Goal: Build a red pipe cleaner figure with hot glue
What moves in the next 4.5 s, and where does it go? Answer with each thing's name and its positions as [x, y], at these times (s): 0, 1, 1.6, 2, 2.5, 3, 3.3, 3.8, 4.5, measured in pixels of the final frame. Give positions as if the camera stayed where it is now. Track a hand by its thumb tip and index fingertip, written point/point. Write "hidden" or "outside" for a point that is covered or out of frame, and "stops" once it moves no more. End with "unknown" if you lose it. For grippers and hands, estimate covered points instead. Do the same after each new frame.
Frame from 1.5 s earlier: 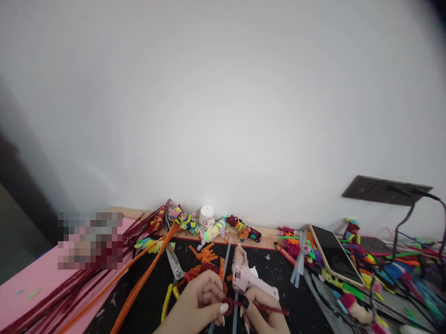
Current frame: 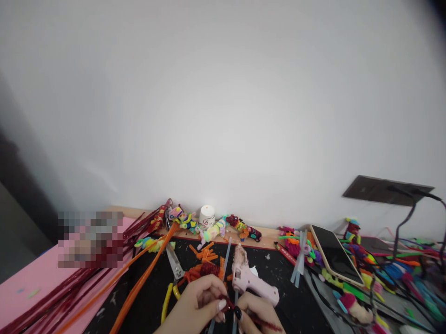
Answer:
pale pink hot glue gun: [245, 277] [245, 277] [245, 277] [245, 277] [245, 277] [243, 276] [243, 276] [255, 286] [254, 287]
dark red pipe cleaner with coiled end: [230, 305] [231, 305] [231, 307] [235, 319] [223, 278] [220, 276] stops
left hand: [230, 303]/[225, 299] [231, 304]/[227, 299] [233, 308]/[227, 305] [229, 325]/[232, 326] [221, 285]/[219, 283] [217, 277]/[214, 273] [214, 273]/[211, 268] [214, 272]/[211, 269] [216, 274]/[213, 272]
right hand: [235, 310]/[239, 330] [233, 310]/[242, 328] [237, 303]/[242, 324] [239, 300]/[244, 319] [255, 294]/[247, 281] [255, 293]/[251, 263] [252, 296]/[246, 270] [247, 297]/[240, 287] [246, 294]/[234, 283]

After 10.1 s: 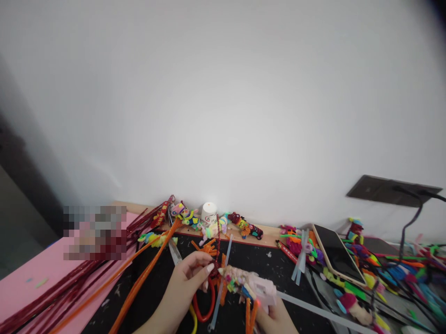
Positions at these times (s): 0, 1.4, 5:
pale pink hot glue gun: [255, 286] [244, 275] [245, 275]
dark red pipe cleaner with coiled end: [216, 268] [217, 270] [231, 296]
left hand: [215, 265]/[212, 263] [214, 268]/[214, 266] [231, 296]/[218, 285]
right hand: [250, 295]/[241, 284] [259, 291]/[251, 261] unknown

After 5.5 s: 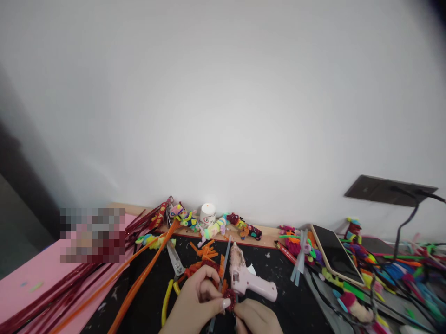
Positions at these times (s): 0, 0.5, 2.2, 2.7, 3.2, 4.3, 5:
dark red pipe cleaner with coiled end: [231, 298] [229, 301] [229, 301] [230, 302] [235, 294] [247, 280] [239, 303]
red and orange pipe cleaner figure body: [208, 263] [208, 263] [208, 263] [208, 263] [208, 263] [217, 275] [228, 312]
left hand: [231, 300]/[218, 286] [231, 308]/[219, 285] [227, 309]/[221, 291] [227, 312]/[217, 294] [224, 300]/[217, 285] [214, 284]/[221, 267] [229, 324]/[238, 306]

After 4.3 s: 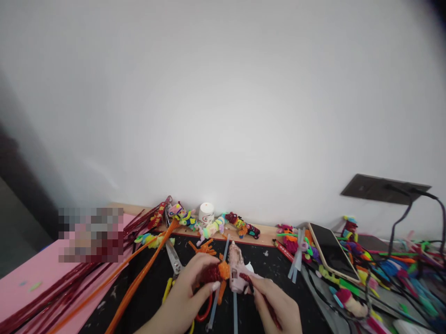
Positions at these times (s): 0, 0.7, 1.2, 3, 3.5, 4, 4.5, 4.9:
dark red pipe cleaner with coiled end: [245, 277] [237, 299] [236, 302] [235, 301] [235, 297] stops
red and orange pipe cleaner figure body: [215, 273] [226, 308] [225, 306] [223, 302] [224, 309] [224, 307] [224, 305] [223, 303]
left hand: [212, 281]/[220, 265] [227, 319]/[236, 303] [227, 312]/[229, 298] [223, 313]/[231, 307] [219, 315]/[233, 301] [224, 316]/[229, 297] [225, 316]/[231, 290] [221, 313]/[232, 291]
right hand: [256, 292]/[247, 282] [250, 306]/[240, 295] [250, 311]/[239, 301] [247, 314]/[240, 301] [249, 307]/[239, 296] [251, 303]/[238, 297] stops

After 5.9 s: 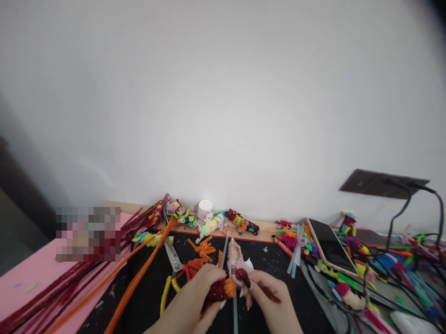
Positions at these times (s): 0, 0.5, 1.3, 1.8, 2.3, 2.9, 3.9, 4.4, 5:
pale pink hot glue gun: [238, 265] [238, 265] [238, 265] [238, 265] [242, 273] [247, 266] [270, 255] stops
dark red pipe cleaner with coiled end: [241, 275] [231, 307] [214, 276] [205, 262] [207, 268] [206, 267] [234, 310] [231, 300] [216, 269]
red and orange pipe cleaner figure body: [221, 290] [225, 319] [227, 303] [227, 303] [227, 303] [227, 303] [227, 303] [231, 317] [228, 293]
left hand: [214, 301]/[228, 280] [224, 309]/[236, 301] [212, 280]/[217, 271] [203, 265]/[207, 255] [208, 269]/[211, 263] [208, 268]/[210, 260] [233, 322]/[242, 307] [228, 309]/[236, 300] [221, 268]/[217, 268]
right hand: [245, 280]/[242, 294] [227, 307]/[236, 320] [252, 286]/[252, 305] [259, 288]/[247, 260] [258, 287]/[246, 260] [256, 277]/[248, 256] [259, 259]/[256, 245] [259, 259]/[255, 249] [259, 258]/[256, 245]

